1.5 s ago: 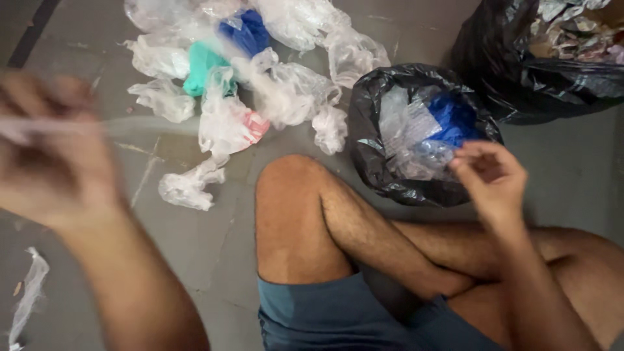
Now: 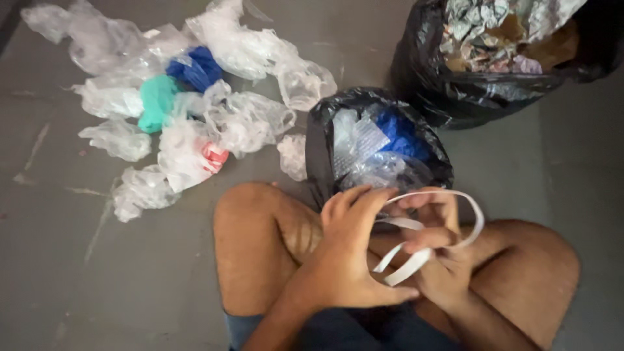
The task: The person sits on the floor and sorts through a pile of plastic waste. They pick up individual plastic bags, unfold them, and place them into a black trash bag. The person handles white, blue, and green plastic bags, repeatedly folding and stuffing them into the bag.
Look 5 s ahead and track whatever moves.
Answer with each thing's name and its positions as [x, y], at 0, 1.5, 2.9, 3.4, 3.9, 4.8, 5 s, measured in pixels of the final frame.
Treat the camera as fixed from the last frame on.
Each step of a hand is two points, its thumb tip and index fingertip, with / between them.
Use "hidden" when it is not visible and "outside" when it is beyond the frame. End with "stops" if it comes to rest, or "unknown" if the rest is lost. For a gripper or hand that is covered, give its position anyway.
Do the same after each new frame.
white plastic strap: [429, 229] [390, 179] hidden hidden [408, 135] stops
small black trash bag: [375, 146] [375, 146] [378, 156] [375, 148] [372, 146] [379, 158] [380, 155]
left hand: [413, 289]/[399, 187] [412, 203]/[392, 159] [323, 143]/[320, 155] [325, 141]/[318, 137] [327, 141]/[322, 137] [332, 152]/[323, 141] [323, 145]/[313, 136]
right hand: [405, 240]/[410, 244] [397, 178]/[383, 166] [338, 169]/[354, 149] [336, 153]/[339, 129] [360, 185]/[362, 157] [446, 172]/[473, 161] [459, 167]/[468, 168]

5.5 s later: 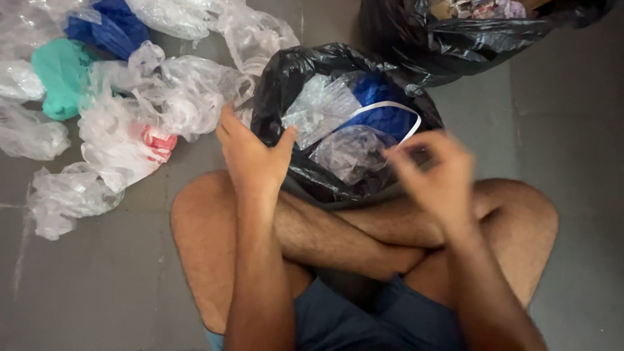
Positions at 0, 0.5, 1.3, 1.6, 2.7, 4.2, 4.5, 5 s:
clear plastic bag: [188, 100] [188, 100] [236, 40] [371, 123] [428, 137] [330, 139] [418, 119] [394, 177]
left hand: [285, 128]/[234, 103] [234, 117]/[218, 109] [198, 82]/[197, 75] [344, 147]/[341, 138] [412, 176]/[400, 147] [244, 117]/[259, 105] [359, 158]/[373, 138] [363, 159]/[359, 125]
right hand: [393, 157]/[406, 147] [402, 157]/[402, 154] [398, 145]/[410, 123] [381, 145]/[397, 108] [422, 136]/[422, 117] [397, 157]/[388, 146] [463, 117]/[448, 100] [423, 137]/[412, 129]

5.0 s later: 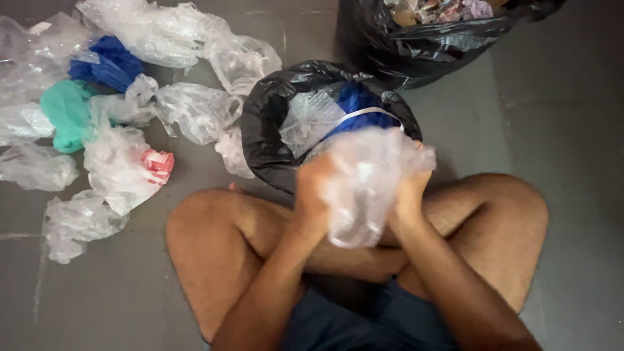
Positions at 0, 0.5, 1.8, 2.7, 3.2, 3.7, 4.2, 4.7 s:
small black trash bag: [327, 127] [327, 127] [327, 127] [316, 144] [311, 144] [317, 141] stops
clear plastic bag: [369, 180] [357, 117] [353, 164] [310, 137] [305, 148] stops
small translucent white plastic bag: [231, 152] [231, 152] [231, 152] [231, 152] [231, 152] [231, 152] [228, 157] [241, 59]
left hand: [342, 165]/[334, 132] [344, 163]/[343, 128] [312, 144]/[299, 144] [271, 143]/[272, 138] [257, 125]/[254, 127] [207, 138]/[199, 137] [222, 144]/[214, 138] [219, 104]/[206, 91]
right hand: [406, 139]/[396, 132] [353, 166]/[369, 132] [368, 146]/[360, 153] [302, 161]/[298, 135] [317, 138]/[317, 134] [345, 157]/[344, 152] [378, 135]/[378, 134] [361, 140]/[370, 117]

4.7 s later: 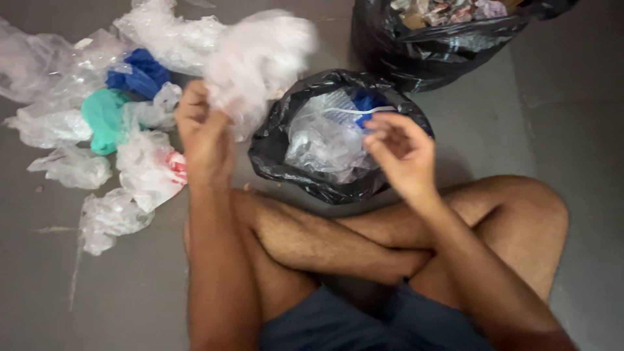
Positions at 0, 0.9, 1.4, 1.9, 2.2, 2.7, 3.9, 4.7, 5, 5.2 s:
small black trash bag: [339, 137] [339, 137] [339, 137] [339, 137] [339, 137] [339, 137] [339, 137] [339, 137] [327, 142] [329, 147]
small translucent white plastic bag: [255, 66] [360, 129] [342, 119] [407, 158] [357, 142] [336, 116] [351, 150] [360, 133] [330, 138] [329, 140]
left hand: [235, 109]/[223, 97] [295, 137]/[294, 130] [309, 129]/[315, 116] [383, 187]/[418, 162] [313, 122]/[332, 124] [320, 120]/[315, 100] [341, 134]/[355, 135] [289, 129]/[250, 104] [288, 128]/[274, 133] [296, 128]/[289, 140]
right hand: [370, 141]/[379, 120] [438, 94]/[433, 112] [411, 124]/[411, 113] [378, 146]/[380, 128] [397, 146]/[394, 128] [405, 143]/[408, 130] [358, 179]/[345, 154] [350, 127]/[350, 137] [317, 163]/[312, 142] [315, 169]/[312, 149]

